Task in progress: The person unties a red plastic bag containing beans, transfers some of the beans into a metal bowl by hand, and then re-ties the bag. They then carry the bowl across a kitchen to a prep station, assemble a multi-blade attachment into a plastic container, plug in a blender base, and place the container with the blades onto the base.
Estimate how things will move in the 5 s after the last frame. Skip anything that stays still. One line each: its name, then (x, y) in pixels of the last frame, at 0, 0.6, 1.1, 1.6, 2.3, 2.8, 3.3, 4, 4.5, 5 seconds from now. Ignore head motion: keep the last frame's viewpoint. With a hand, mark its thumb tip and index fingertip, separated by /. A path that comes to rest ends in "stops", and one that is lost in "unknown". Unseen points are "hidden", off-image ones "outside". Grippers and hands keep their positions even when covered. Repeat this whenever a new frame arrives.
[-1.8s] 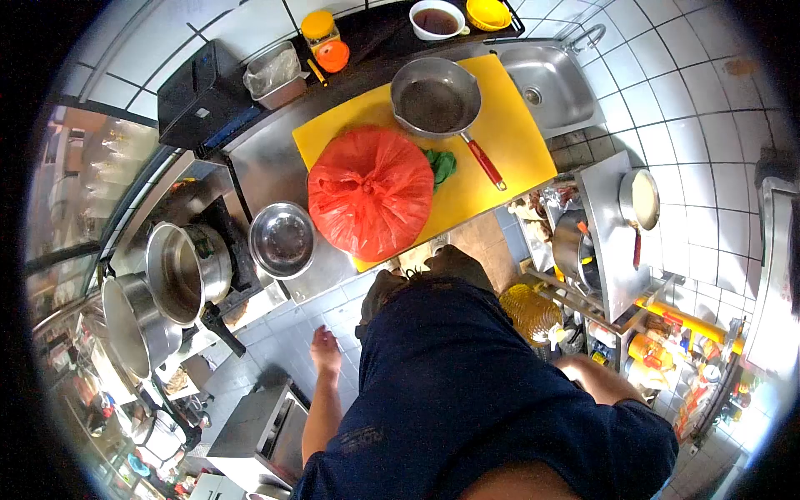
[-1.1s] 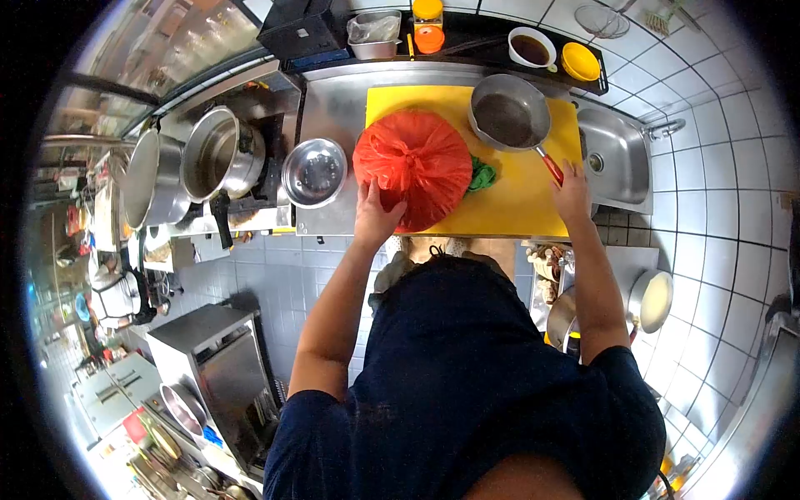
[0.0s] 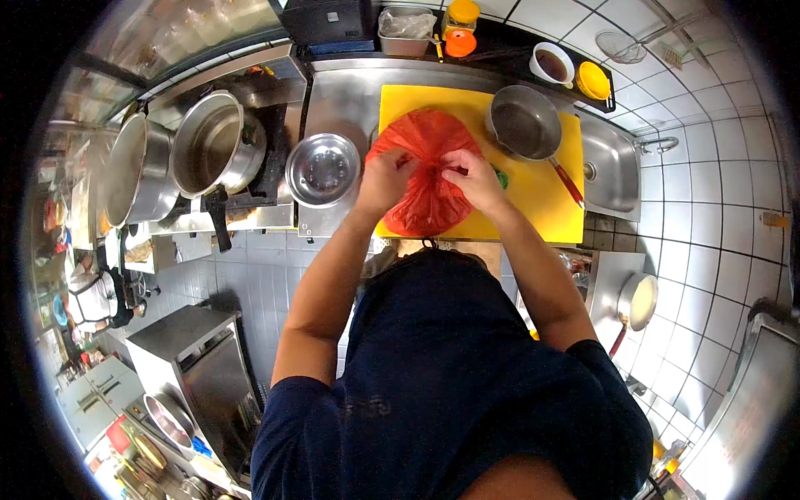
left hand: (414, 163)/(409, 158) (400, 138)/(399, 135) (399, 151)/(399, 148) (416, 169)/(412, 164) (407, 160)/(410, 161) (423, 169)/(421, 168) (381, 141)/(391, 138) (413, 196)/(407, 187) (447, 205)/(430, 176) (423, 216)/(417, 198)
right hand: (444, 174)/(444, 158) (443, 173)/(443, 164) (427, 166)/(433, 156) (425, 176)/(432, 163) (437, 176)/(446, 168) (433, 181)/(433, 169) (454, 197)/(457, 193) (458, 139)/(452, 137) (455, 153)/(439, 131) (512, 92)/(505, 88)

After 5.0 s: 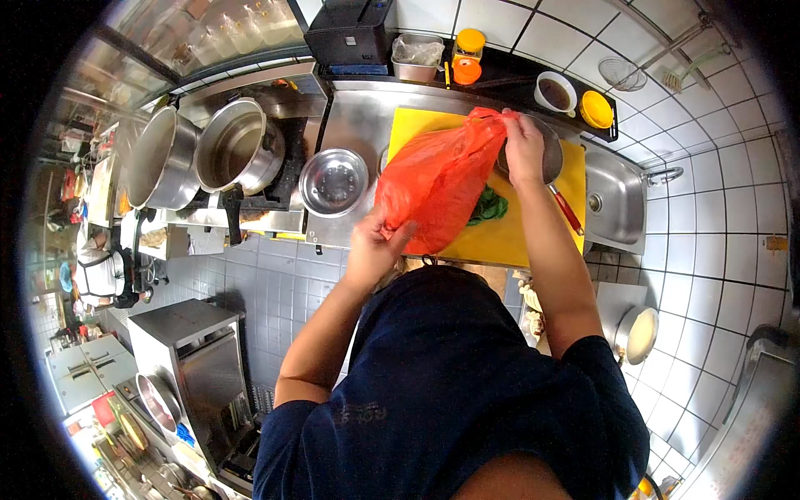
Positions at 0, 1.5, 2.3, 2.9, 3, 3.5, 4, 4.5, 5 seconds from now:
red plastic bag of beans: (432, 182) (429, 192) (427, 189) (441, 186) (445, 185) (458, 184) (457, 184) (444, 181) (443, 189)
small metal bowl: (334, 182) (334, 182) (337, 180) (351, 194) (315, 174) (468, 225) (447, 154) (414, 148) (418, 164)
left hand: (413, 226)/(409, 210) (352, 262)/(353, 249) (330, 205)/(328, 199) (335, 220)/(320, 185) (301, 211)/(279, 177) (426, 236)/(468, 210) (427, 174)/(457, 142) (410, 174)/(405, 134) (418, 179)/(413, 153)
right hand: (506, 117)/(502, 113) (507, 125)/(513, 114) (494, 141)/(485, 100) (501, 144)/(485, 99) (508, 139)/(488, 97) (535, 115)/(503, 78) (519, 120)/(484, 86) (493, 173)/(514, 146) (488, 179)/(471, 178)

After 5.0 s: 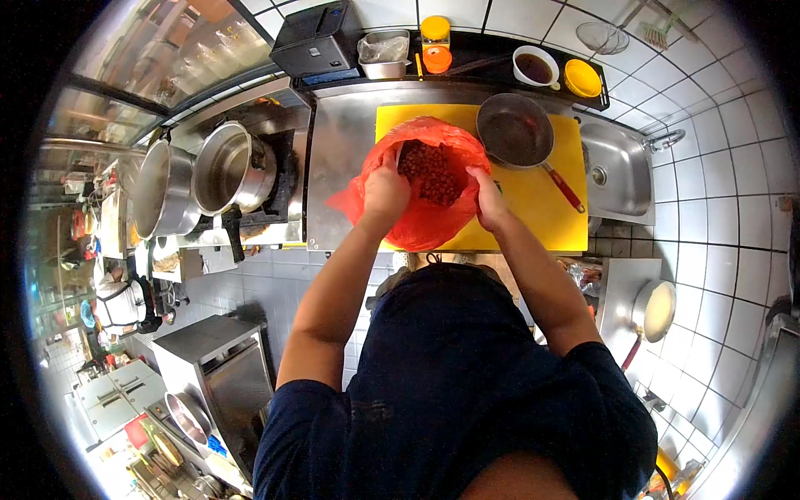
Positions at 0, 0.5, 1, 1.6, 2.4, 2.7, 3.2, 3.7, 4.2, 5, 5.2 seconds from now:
red plastic bag of beans: (428, 182) (421, 186) (413, 189) (408, 189) (406, 195) (404, 195) (415, 198) (377, 198) (370, 200) (372, 214) (372, 214)
small metal bowl: (402, 160) (384, 175) (377, 172) (362, 177) (359, 194) (364, 182) (360, 193) (284, 194) (285, 206) (323, 173) (330, 170)
left hand: (400, 176)/(392, 152) (387, 176)/(380, 156) (365, 191)/(352, 152) (354, 202)/(346, 176) (346, 220)/(342, 200) (351, 217)/(328, 184) (347, 223)/(346, 206) (286, 228)/(277, 210) (292, 230)/(282, 221) (323, 211)/(309, 178) (332, 209)/(314, 173)
right hand: (472, 166)/(456, 167) (471, 163)/(468, 158) (417, 148)/(419, 121) (417, 144)/(418, 128) (403, 141)/(407, 130) (406, 140)/(409, 128) (410, 142)/(416, 130) (422, 137)/(428, 129) (446, 128)/(449, 123) (415, 114)/(426, 78) (367, 174)/(364, 140)

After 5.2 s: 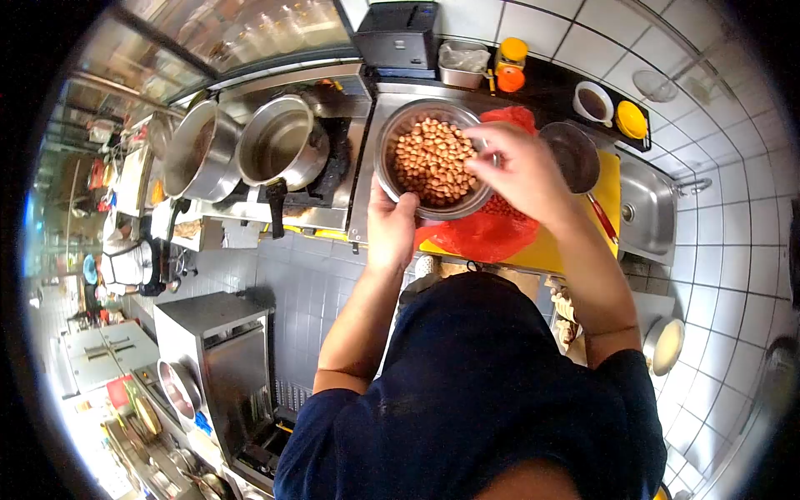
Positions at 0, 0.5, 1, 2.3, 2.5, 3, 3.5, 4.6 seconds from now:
red plastic bag of beans: (494, 217) (494, 217) (494, 217) (494, 217) (494, 217) (482, 184) (522, 211) (660, 276)
small metal bowl: (434, 159) (434, 160) (421, 154) (360, 166) (372, 178) (390, 166) stops
left hand: (416, 198)/(402, 159) (417, 194)/(405, 158) (403, 188)/(388, 155) (356, 193)/(346, 179) (365, 199)/(358, 189) (422, 237)/(414, 218) (501, 229)/(453, 208) (466, 215)/(465, 211)
right hand: (470, 171)/(470, 138) (464, 182)/(460, 166) (482, 165)/(482, 161) (483, 182)/(486, 170) (502, 155)/(518, 151) (519, 139)/(529, 142) (538, 125)/(533, 135) (597, 117)/(589, 122)

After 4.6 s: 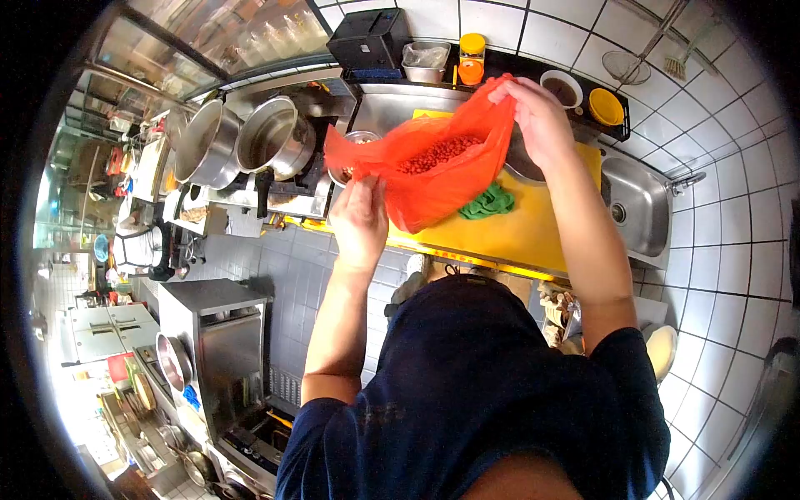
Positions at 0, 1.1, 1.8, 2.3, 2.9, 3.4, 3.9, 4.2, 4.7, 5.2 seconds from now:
red plastic bag of beans: (435, 167) (386, 141) (398, 131) (377, 138) (364, 139) (380, 150) (378, 150) (389, 151) (387, 151) (382, 148)
left hand: (379, 183)/(375, 178) (382, 211)/(380, 205) (398, 191)/(407, 171) (397, 184)/(403, 155) (396, 176)/(400, 165) (416, 186)/(419, 186) (420, 172)/(425, 177) (423, 182)/(426, 185) (427, 192)/(424, 196) (421, 185)/(426, 186)
right hand: (508, 82)/(500, 89) (428, 222)/(395, 149) (414, 187)/(406, 174) (421, 183)/(407, 167) (419, 175)/(409, 162) (426, 165)/(430, 162) (434, 174)/(431, 135) (441, 177)/(420, 158) (437, 182)/(430, 177) (449, 180)/(421, 163)

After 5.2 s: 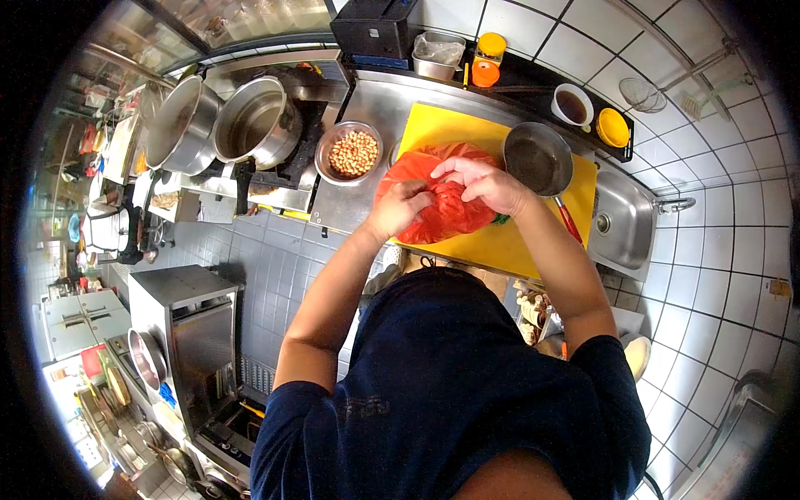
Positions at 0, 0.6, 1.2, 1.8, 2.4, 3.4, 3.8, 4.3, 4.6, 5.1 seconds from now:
red plastic bag of beans: (440, 192) (439, 191) (437, 190) (429, 187) (423, 177) (424, 180) (427, 183) (436, 184) (437, 186) (426, 198)
left hand: (431, 199)/(432, 197) (417, 191)/(422, 188) (381, 194)/(382, 193) (393, 198)/(392, 196) (405, 187)/(391, 193) (410, 212)/(416, 148) (424, 211)/(430, 161) (428, 208)/(437, 173) (425, 201)/(427, 191) (422, 250)/(426, 224)
right hand: (465, 199)/(434, 176) (452, 189)/(442, 182) (484, 199)/(480, 189) (464, 201)/(474, 187) (474, 169)/(464, 170) (426, 211)/(457, 160) (424, 207)/(447, 162) (448, 216)/(445, 189) (438, 225)/(445, 174) (441, 196)/(426, 188)

